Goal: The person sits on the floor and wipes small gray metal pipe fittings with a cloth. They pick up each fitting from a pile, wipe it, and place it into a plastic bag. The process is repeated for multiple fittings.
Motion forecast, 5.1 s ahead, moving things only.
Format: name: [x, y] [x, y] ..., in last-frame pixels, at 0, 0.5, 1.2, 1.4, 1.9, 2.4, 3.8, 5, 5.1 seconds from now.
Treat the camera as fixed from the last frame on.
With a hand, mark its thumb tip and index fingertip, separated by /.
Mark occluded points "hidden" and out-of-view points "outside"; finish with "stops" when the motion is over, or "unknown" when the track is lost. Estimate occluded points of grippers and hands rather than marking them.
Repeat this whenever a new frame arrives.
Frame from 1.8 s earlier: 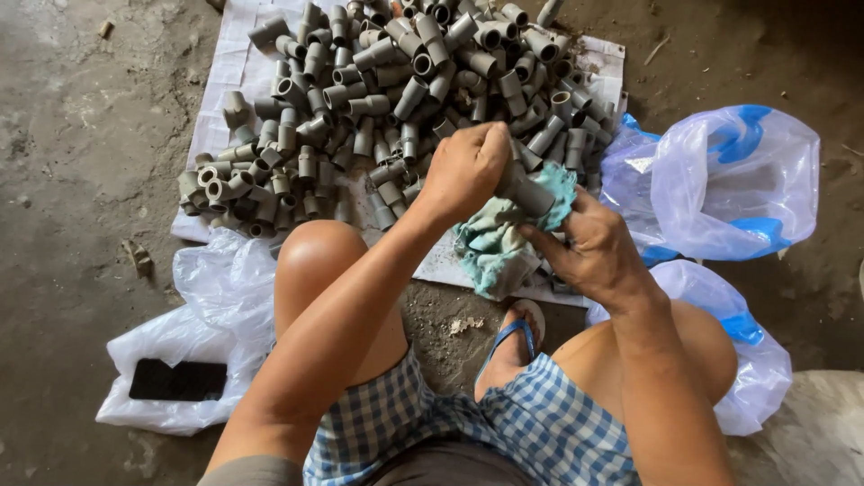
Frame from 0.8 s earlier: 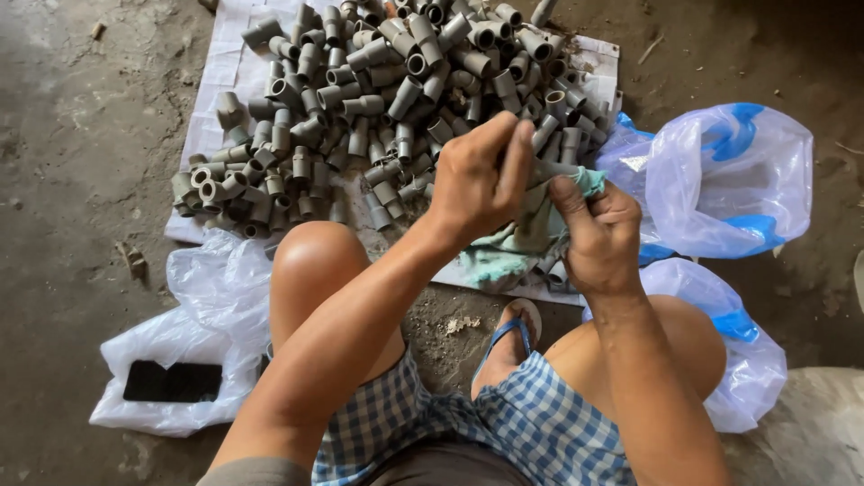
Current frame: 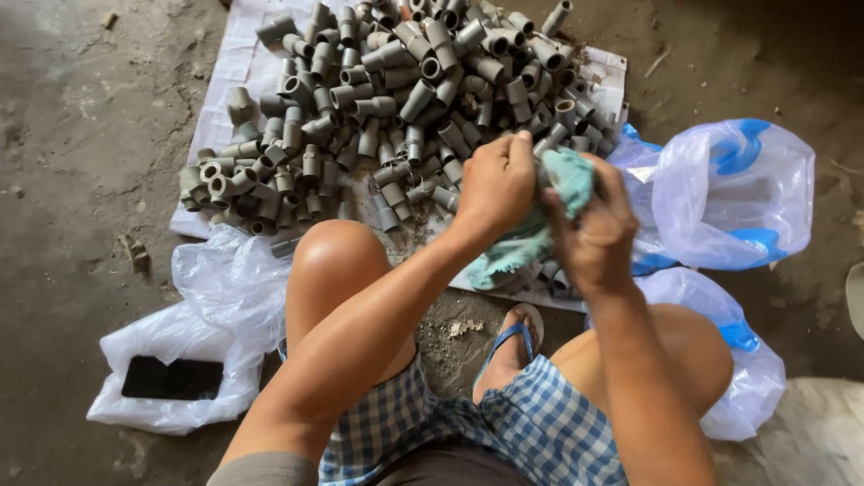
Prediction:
gray pipe fitting: [539, 178] [526, 147] [536, 144] [518, 168] [514, 158] [547, 163] [580, 193] [550, 151] [538, 146]
teal wiping cloth: [537, 223] [533, 242] [537, 247] [495, 258] [493, 272] [583, 217] [552, 223] [552, 269] [563, 256]
left hand: [524, 130]/[537, 164] [498, 106]/[506, 138] [566, 131]/[562, 63] [546, 121]/[543, 94] [546, 116]/[578, 86] [530, 111]/[562, 144] [568, 155]/[551, 168] [528, 109]/[517, 143] [515, 96]/[510, 136]
right hand: [546, 184]/[575, 174] [602, 158]/[591, 211] [563, 189]/[557, 195] [517, 233]/[519, 247] [510, 236]/[522, 247] [618, 186]/[578, 165] [629, 159]/[597, 182] [642, 165]/[615, 197] [660, 165]/[621, 194]

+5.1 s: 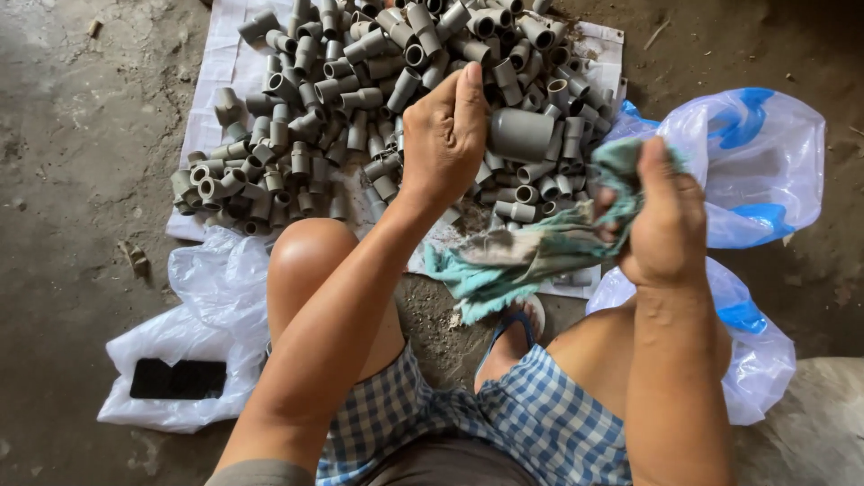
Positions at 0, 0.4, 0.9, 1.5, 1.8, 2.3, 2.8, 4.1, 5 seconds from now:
gray pipe fitting: [510, 134] [523, 159] [514, 135] [494, 150] [493, 141] [512, 110] [514, 147] [525, 161] [501, 141]
teal wiping cloth: [547, 246] [506, 265] [490, 260] [484, 266] [493, 250] [492, 248] [487, 264] [551, 179] [502, 245]
left hand: [480, 82]/[482, 124] [528, 118]/[524, 94] [521, 136]/[515, 58] [513, 106]/[522, 124] [545, 112]/[544, 114] [528, 116]/[531, 94] [536, 132]/[549, 106] [560, 183]/[552, 178] [493, 67]/[505, 114]
right hand: [642, 145]/[603, 178] [546, 193]/[530, 202] [526, 171]/[531, 200] [499, 194]/[524, 224] [545, 151]/[520, 206] [517, 190]/[531, 198] [518, 210]/[535, 216] [595, 155]/[587, 129] [521, 203]/[499, 203]

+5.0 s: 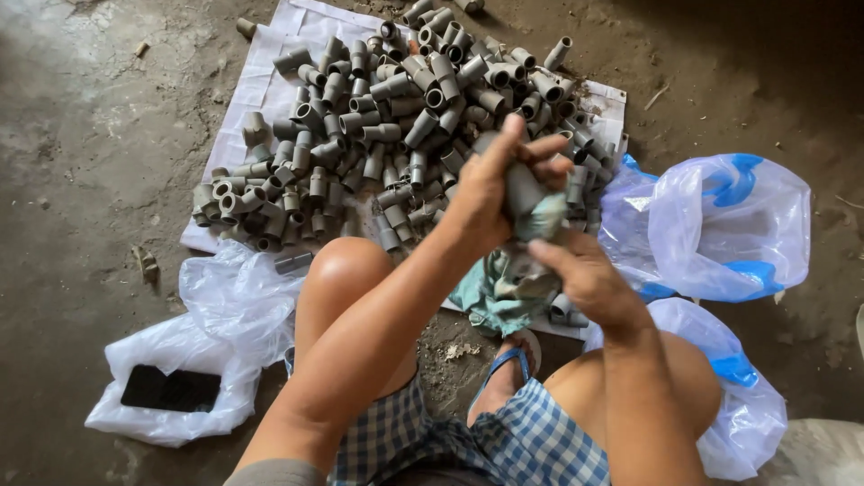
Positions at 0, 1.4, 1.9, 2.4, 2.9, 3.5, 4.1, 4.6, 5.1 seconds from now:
gray pipe fitting: [517, 182] [532, 178] [520, 177] [560, 190] [556, 203] [561, 214] [557, 208] [530, 203] [554, 225]
teal wiping cloth: [510, 277] [551, 239] [522, 257] [571, 234] [565, 241] [586, 228] [571, 226] [550, 230] [585, 231]
left hand: [515, 118]/[522, 159] [545, 146]/[528, 167] [550, 161]/[523, 179] [578, 204]/[565, 185] [565, 219]/[570, 192] [569, 232]/[559, 208] [566, 198]/[571, 180] [542, 157]/[536, 193] [577, 182]/[590, 202]
right hand: [531, 240]/[510, 237] [598, 207]/[602, 199] [528, 269]/[522, 260] [591, 222]/[607, 210] [591, 220]/[601, 212] [603, 208]/[605, 207] [584, 207]/[600, 182] [550, 222]/[597, 165] [677, 171]/[670, 170]

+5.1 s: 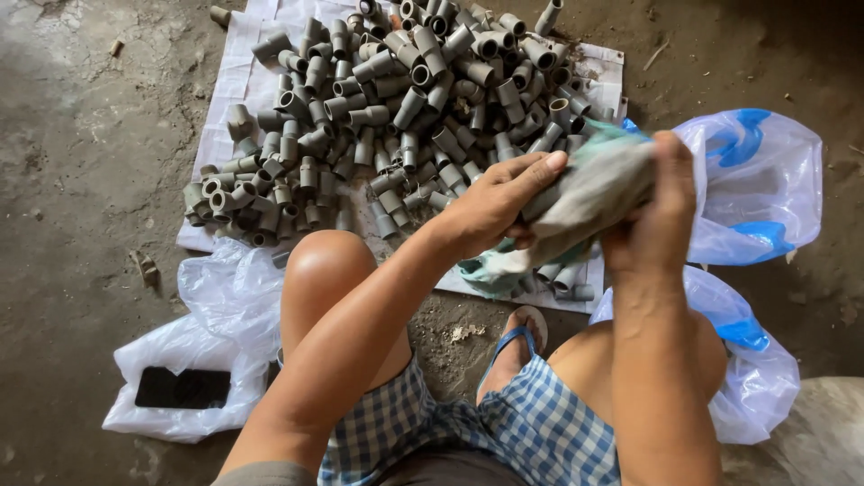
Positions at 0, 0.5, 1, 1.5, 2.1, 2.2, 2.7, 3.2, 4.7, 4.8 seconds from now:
gray pipe fitting: [543, 200] [550, 165] [533, 191] [513, 167] [504, 161] [505, 154] [512, 174] [512, 177] [525, 145] [528, 145]
teal wiping cloth: [578, 203] [621, 174] [552, 146] [542, 163] [541, 175] [549, 173] [532, 173] [548, 208] [525, 211] [532, 200]
left hand: [563, 152]/[580, 172] [543, 161]/[553, 142] [536, 128]/[536, 150] [516, 99]/[522, 130] [468, 84]/[529, 138] [456, 79]/[529, 128] [499, 109]/[529, 138] [478, 94]/[538, 151] [510, 114]/[541, 131] [522, 116]/[546, 133]
right hand: [671, 132]/[664, 131] [689, 154]/[693, 112] [537, 157]/[550, 169] [530, 169]/[535, 173] [560, 172]/[556, 160] [593, 166]/[590, 156] [519, 168]/[526, 163] [609, 142]/[592, 137] [538, 176]/[535, 174] [545, 159]/[541, 158]

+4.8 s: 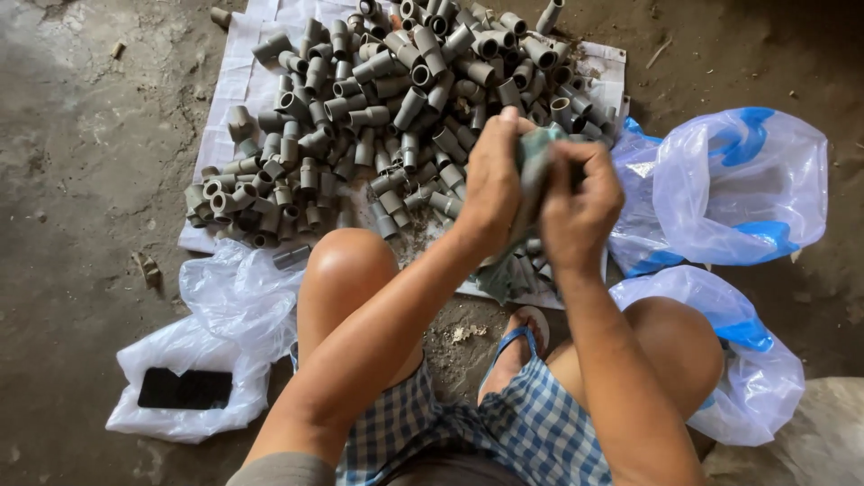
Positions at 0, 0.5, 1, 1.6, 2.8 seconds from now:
gray pipe fitting: [525, 139] [543, 135] [621, 130] [566, 135] [537, 178]
teal wiping cloth: [529, 196] [548, 202] [577, 197] [511, 206] [497, 249]
left hand: [518, 110]/[543, 127] [561, 127]/[567, 89] [577, 219]/[575, 207] [565, 150]/[570, 179] [523, 120]/[529, 152]
right hand: [542, 153]/[538, 153] [579, 148]/[559, 120] [643, 110]/[612, 114] [574, 148]/[575, 128] [519, 202]/[513, 194]

